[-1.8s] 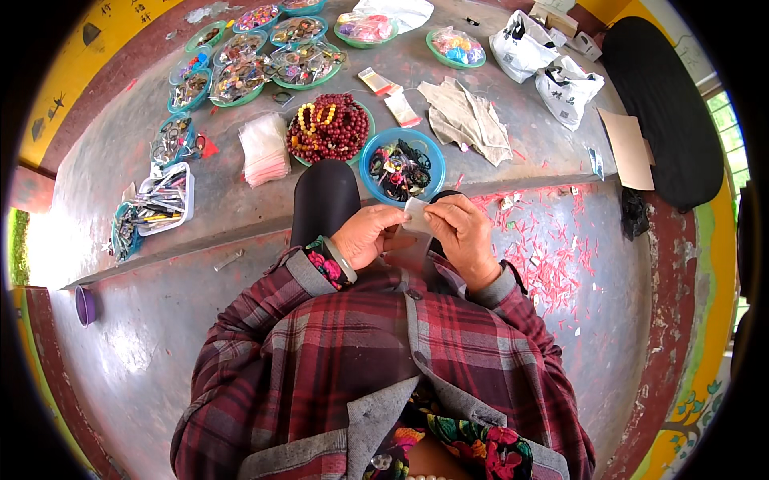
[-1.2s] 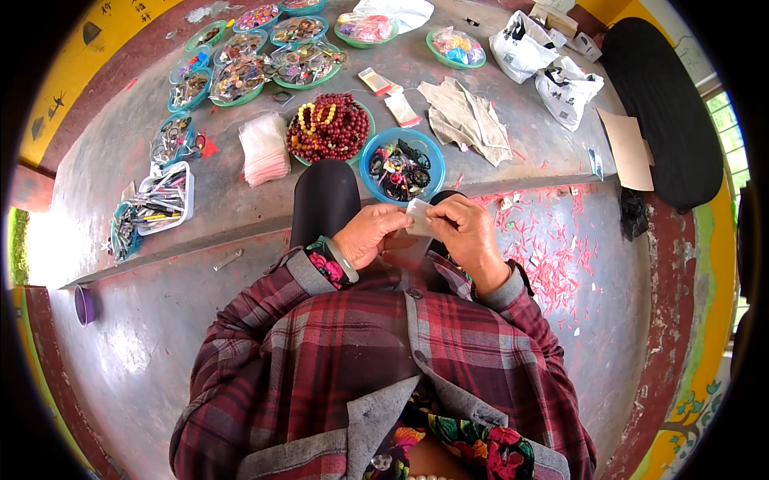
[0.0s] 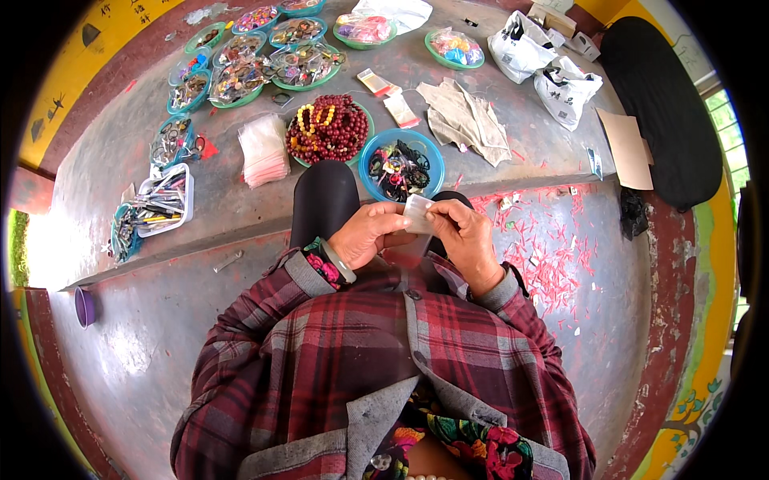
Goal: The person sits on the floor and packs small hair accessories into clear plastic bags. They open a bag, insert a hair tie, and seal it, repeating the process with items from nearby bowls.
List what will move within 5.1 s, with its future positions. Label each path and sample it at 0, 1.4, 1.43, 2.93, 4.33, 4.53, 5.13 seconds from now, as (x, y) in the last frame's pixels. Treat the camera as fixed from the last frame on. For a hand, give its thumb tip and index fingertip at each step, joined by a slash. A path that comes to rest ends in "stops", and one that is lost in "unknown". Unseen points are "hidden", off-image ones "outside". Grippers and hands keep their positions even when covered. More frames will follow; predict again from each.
right hand: (432, 216)/(433, 211) (429, 225)/(431, 221) (429, 226)/(430, 221) (433, 214)/(444, 214) (432, 222)/(436, 218) (432, 231)/(428, 214) (428, 235)/(422, 226)

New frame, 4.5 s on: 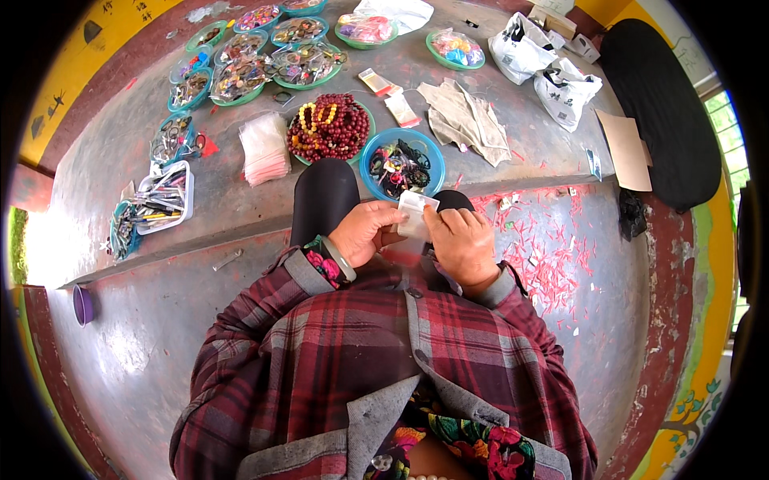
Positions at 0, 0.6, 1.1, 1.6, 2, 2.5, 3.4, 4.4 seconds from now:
bundle of small clear plastic bags: (412, 223) (412, 221) (412, 216) (418, 220) (417, 222) (413, 223) (405, 222) (396, 208)
left hand: (402, 214)/(412, 212) (400, 212)/(412, 209) (401, 218)/(407, 202) (405, 220)/(412, 209) (405, 215)/(414, 211) (404, 213)/(414, 211) (394, 212)/(404, 207) (366, 186)/(392, 188)
right hand: (435, 228)/(431, 212) (431, 232)/(425, 223) (435, 223)/(445, 213) (439, 220)/(447, 215) (433, 221)/(440, 215) (433, 223)/(432, 206) (426, 230)/(423, 220) (419, 221)/(425, 192)

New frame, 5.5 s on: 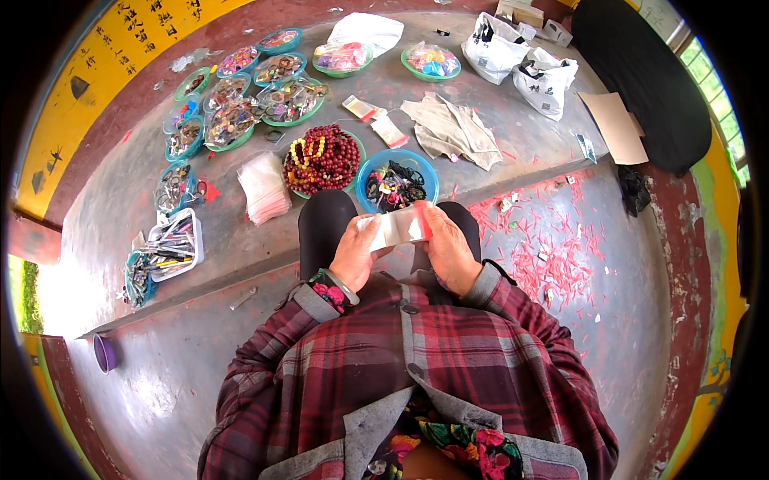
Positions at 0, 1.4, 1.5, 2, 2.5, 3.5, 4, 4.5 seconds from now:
right hand: (429, 209)/(416, 204) (424, 224)/(420, 228) (423, 225)/(421, 228) (424, 225)/(434, 223) (429, 225)/(433, 222) (424, 226)/(431, 222) (426, 224)/(423, 224) (430, 221)/(430, 205)

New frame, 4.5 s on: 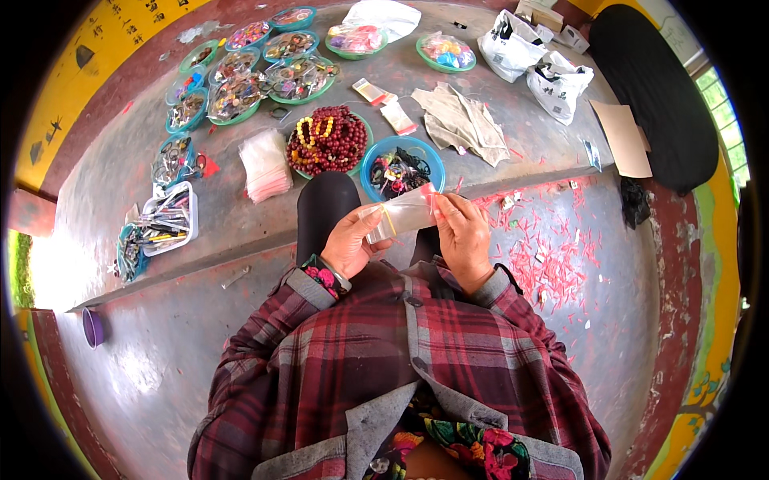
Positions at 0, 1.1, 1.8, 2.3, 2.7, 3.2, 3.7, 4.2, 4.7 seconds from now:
bundle of small clear plastic bags: (399, 215) (278, 215) stops
single clear plastic bag with red strip: hidden (436, 215) (433, 213) (415, 209) (387, 193) (403, 218) stops
left hand: (375, 210)/(385, 206) (266, 220)/(268, 216) (272, 209)/(263, 204) (392, 232)/(396, 208) (381, 211)/(393, 211) (393, 230)/(396, 228) (392, 228)/(394, 230) (393, 228)/(392, 229) (396, 231)/(399, 227)
right hand: (439, 213)/(440, 197) (456, 217)/(446, 219) (437, 212)/(429, 216) (429, 206)/(419, 216) (419, 221)/(412, 219) (414, 229)/(409, 230) (408, 237)/(404, 238) (407, 239)/(401, 237) (412, 235)/(409, 235)

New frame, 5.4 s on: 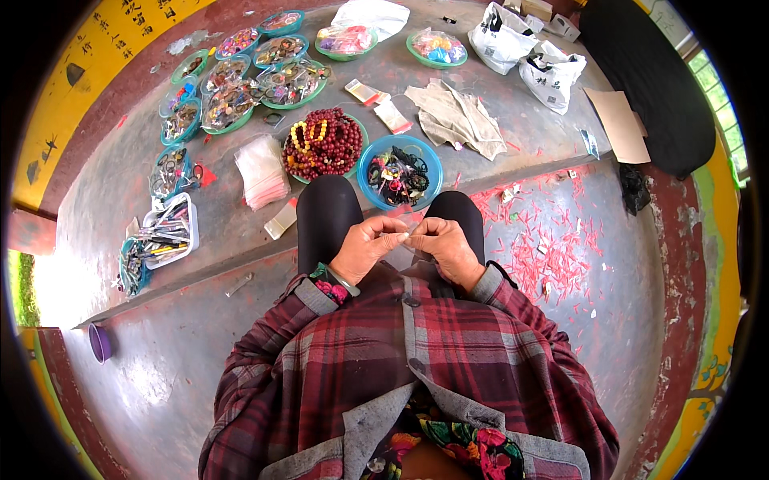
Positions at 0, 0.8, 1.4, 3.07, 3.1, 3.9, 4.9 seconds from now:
single clear plastic bag with red strip: (404, 224) (395, 224) (390, 224) (404, 233) (404, 232) (400, 243) (401, 249)
left hand: (400, 236)/(404, 230) (385, 227)/(390, 224) (390, 237)/(397, 235) (391, 243)/(395, 244) (391, 243)/(394, 244) (383, 247)/(382, 245) (389, 249)/(391, 242)
right hand: (409, 238)/(415, 240) (407, 244)/(407, 246) (409, 242)/(405, 244) (423, 225)/(426, 211) (425, 225)/(428, 210) (417, 240)/(419, 234) (412, 245)/(413, 243)

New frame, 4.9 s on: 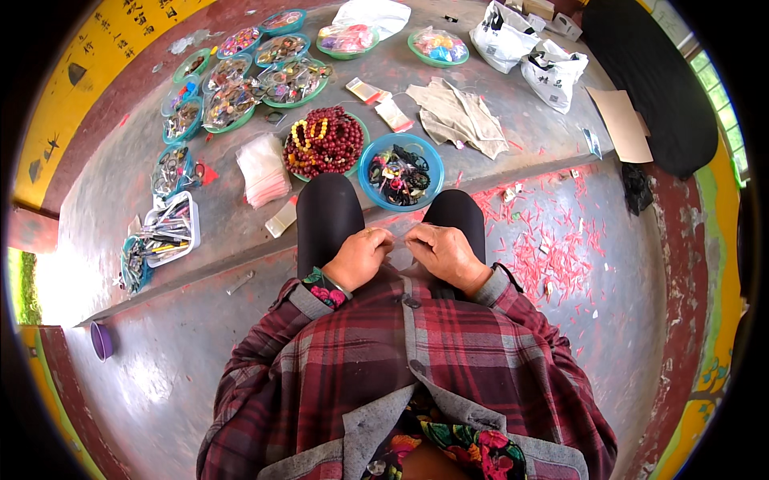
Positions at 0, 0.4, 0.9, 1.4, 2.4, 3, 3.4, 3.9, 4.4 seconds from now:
single clear plastic bag with red strip: (400, 247) (400, 251) (401, 251) (395, 246) (365, 239) (376, 241) (380, 238) (373, 234) (385, 242)
black hair tie with charm: hidden hidden hidden hidden hidden hidden (410, 177) (405, 206) (404, 237)
left hand: (388, 247)/(391, 240) (392, 250)/(396, 242) (394, 250)/(398, 243) (395, 248)/(396, 235) (367, 238)/(373, 233) (375, 240)/(383, 237) (378, 238)/(386, 238) (371, 234)/(384, 232) (379, 238)/(394, 239)
right hand: (412, 244)/(413, 242) (410, 250)/(407, 245) (407, 248)/(403, 243) (411, 245)/(402, 234) (411, 195)/(405, 191) (396, 196)/(395, 195) (413, 172)/(416, 173) (421, 197)/(421, 198) (413, 256)/(398, 208)

